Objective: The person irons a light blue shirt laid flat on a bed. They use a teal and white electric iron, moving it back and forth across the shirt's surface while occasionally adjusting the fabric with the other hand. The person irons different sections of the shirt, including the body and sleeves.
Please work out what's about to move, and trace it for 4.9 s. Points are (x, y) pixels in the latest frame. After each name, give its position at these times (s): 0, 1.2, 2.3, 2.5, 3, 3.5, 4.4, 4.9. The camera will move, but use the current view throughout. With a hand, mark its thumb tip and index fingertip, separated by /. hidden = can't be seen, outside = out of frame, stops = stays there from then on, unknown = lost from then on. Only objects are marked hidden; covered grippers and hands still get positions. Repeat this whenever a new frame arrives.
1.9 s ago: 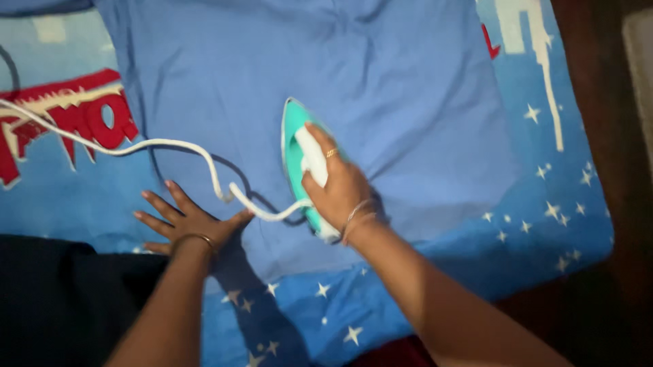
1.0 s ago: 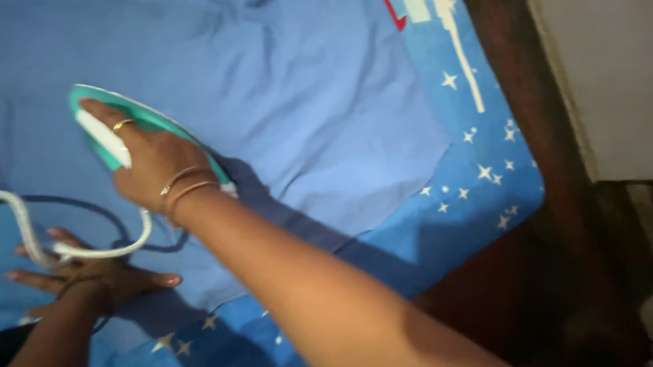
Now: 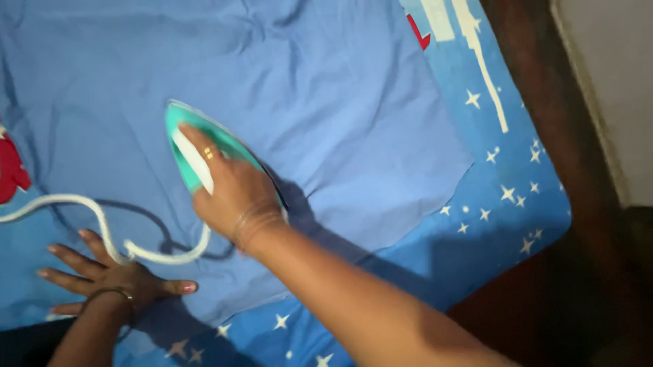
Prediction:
teal and white electric iron: (219, 165) (107, 127) (153, 168) (112, 98) (152, 148) (214, 191) (189, 268) (212, 241)
left hand: (190, 282)/(80, 236) (199, 292)/(96, 237) (196, 298)/(98, 241) (201, 298)/(101, 246) (200, 285)/(94, 241) (192, 289)/(78, 244) (178, 287)/(68, 231) (177, 283)/(73, 239)
right hand: (204, 184)/(184, 124) (86, 153)/(30, 84) (129, 197)/(102, 129) (90, 114)/(57, 42) (141, 169)/(121, 99) (210, 194)/(211, 131) (196, 289)/(183, 224) (214, 254)/(215, 183)

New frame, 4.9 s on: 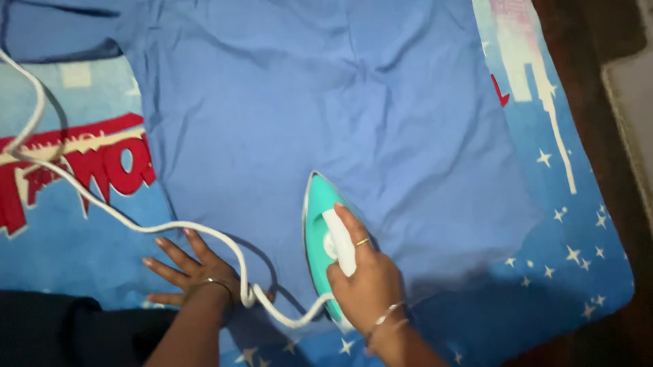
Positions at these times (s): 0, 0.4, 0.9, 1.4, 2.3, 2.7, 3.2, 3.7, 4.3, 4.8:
teal and white electric iron: (335, 248) (221, 109) (252, 139) (308, 158) (334, 219) (365, 223) (434, 188) (289, 184) (271, 170) (244, 121)
left hand: (258, 282)/(181, 228) (271, 295)/(189, 234) (263, 292)/(183, 229) (260, 294)/(175, 234) (264, 279)/(172, 219) (248, 285)/(163, 230) (244, 288)/(159, 236) (254, 286)/(169, 223) stops
right hand: (333, 260)/(342, 197) (212, 103)/(199, 40) (252, 144)/(247, 87) (311, 163)/(313, 106) (340, 240)/(339, 184) (372, 223)/(375, 164) (437, 190)/(454, 143) (299, 189)/(291, 132) (276, 173)/(277, 121) (247, 119)/(235, 56)

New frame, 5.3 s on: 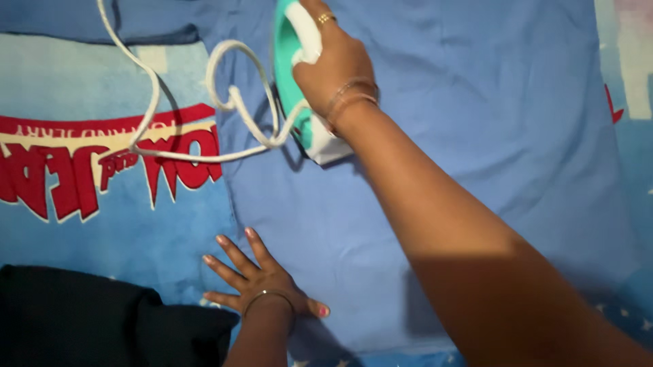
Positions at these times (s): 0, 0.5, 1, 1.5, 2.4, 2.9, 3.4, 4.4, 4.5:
teal and white electric iron: (311, 71) (328, 98) (320, 191) (314, 178) (366, 209) (393, 128) (331, 144) (523, 174) (547, 163)
left hand: (328, 309)/(245, 230) (321, 304)/(238, 225) (322, 302)/(241, 220) (323, 309)/(238, 224) (327, 312)/(252, 221) (329, 313)/(243, 225) (328, 309)/(239, 227) (299, 307)/(223, 226) (289, 293)/(213, 214)
right hand: (308, 64)/outside (324, 87)/(337, 21) (330, 211)/(331, 142) (322, 194)/(319, 121) (377, 231)/(366, 161) (403, 130)/(415, 60) (334, 145)/(350, 74) (531, 177)/(549, 93) (561, 170)/(581, 96)

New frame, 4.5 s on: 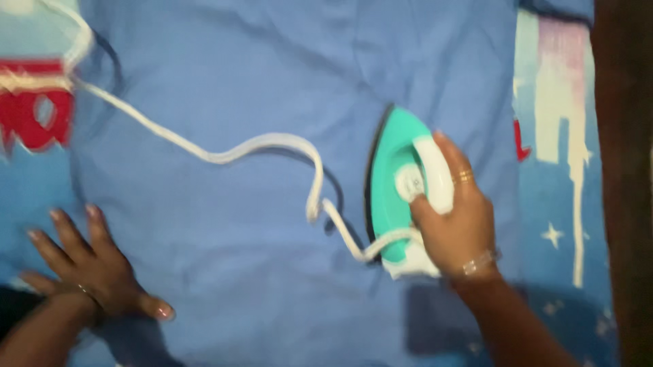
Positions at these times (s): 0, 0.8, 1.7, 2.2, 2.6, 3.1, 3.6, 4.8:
teal and white electric iron: (410, 190) (480, 198) (480, 200) (419, 167) (441, 197) (456, 219) (386, 120) (416, 99)
left hand: (166, 303)/(83, 207) outside/(477, 336) (377, 317)/(369, 287) (338, 257)/(307, 224) (324, 245)/(299, 214) (321, 237)/(300, 200) (275, 133)/(251, 93) (234, 71)/(211, 25)
right hand: (420, 198)/(439, 134) (479, 200)/(499, 140) (477, 198)/(500, 132) (408, 183)/(415, 112) (430, 202)/(452, 137) (455, 228)/(477, 163) (393, 128)/(399, 52) (421, 111)/(451, 39)

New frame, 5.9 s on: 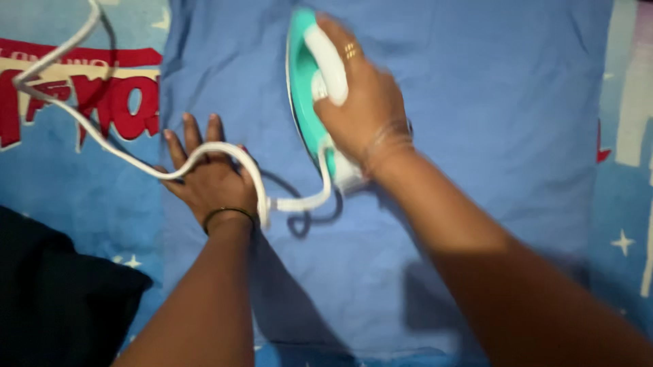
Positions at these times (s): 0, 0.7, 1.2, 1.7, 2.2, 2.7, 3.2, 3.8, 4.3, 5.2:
teal and white electric iron: (324, 100) (277, 90) (276, 83) (233, 48) (217, 0) (271, 83) (230, 127) (231, 85) (206, 78) (224, 218)
left hand: (238, 156)/(212, 120) (236, 151)/(208, 120) (238, 153)/(209, 122) (240, 161)/(207, 126) (234, 167)/(202, 133) (180, 193)/(160, 198) (198, 191)/(189, 206) (176, 185)/(170, 215) (170, 178)/(164, 209) (197, 347)/(199, 354)
right hand: (324, 96)/(321, 14) (285, 96)/(254, 22) (280, 81)/(243, 3) (233, 40)/outside outside (260, 73)/outside (230, 124)/(196, 54) (218, 65)/(200, 7) (192, 50)/(214, 38) (209, 254)/(176, 183)

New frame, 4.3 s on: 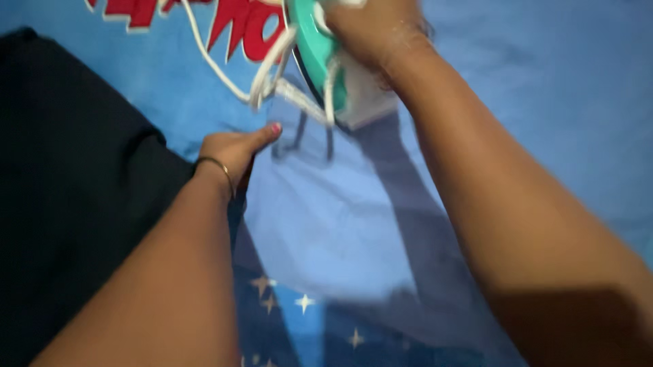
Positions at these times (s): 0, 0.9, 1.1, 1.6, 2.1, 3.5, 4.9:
teal and white electric iron: (337, 51) (326, 187) (373, 258) (604, 308) outside outside outside
left hand: (276, 136)/(260, 162) (255, 291)/(254, 297) (255, 294)/(254, 305) (274, 289)/(254, 288) outside (436, 233)/(385, 129) (377, 171)/(374, 131)
right hand: (337, 22)/(356, 14) (306, 216)/(296, 144) (360, 298)/(357, 227) (613, 325)/(652, 265) outside outside outside

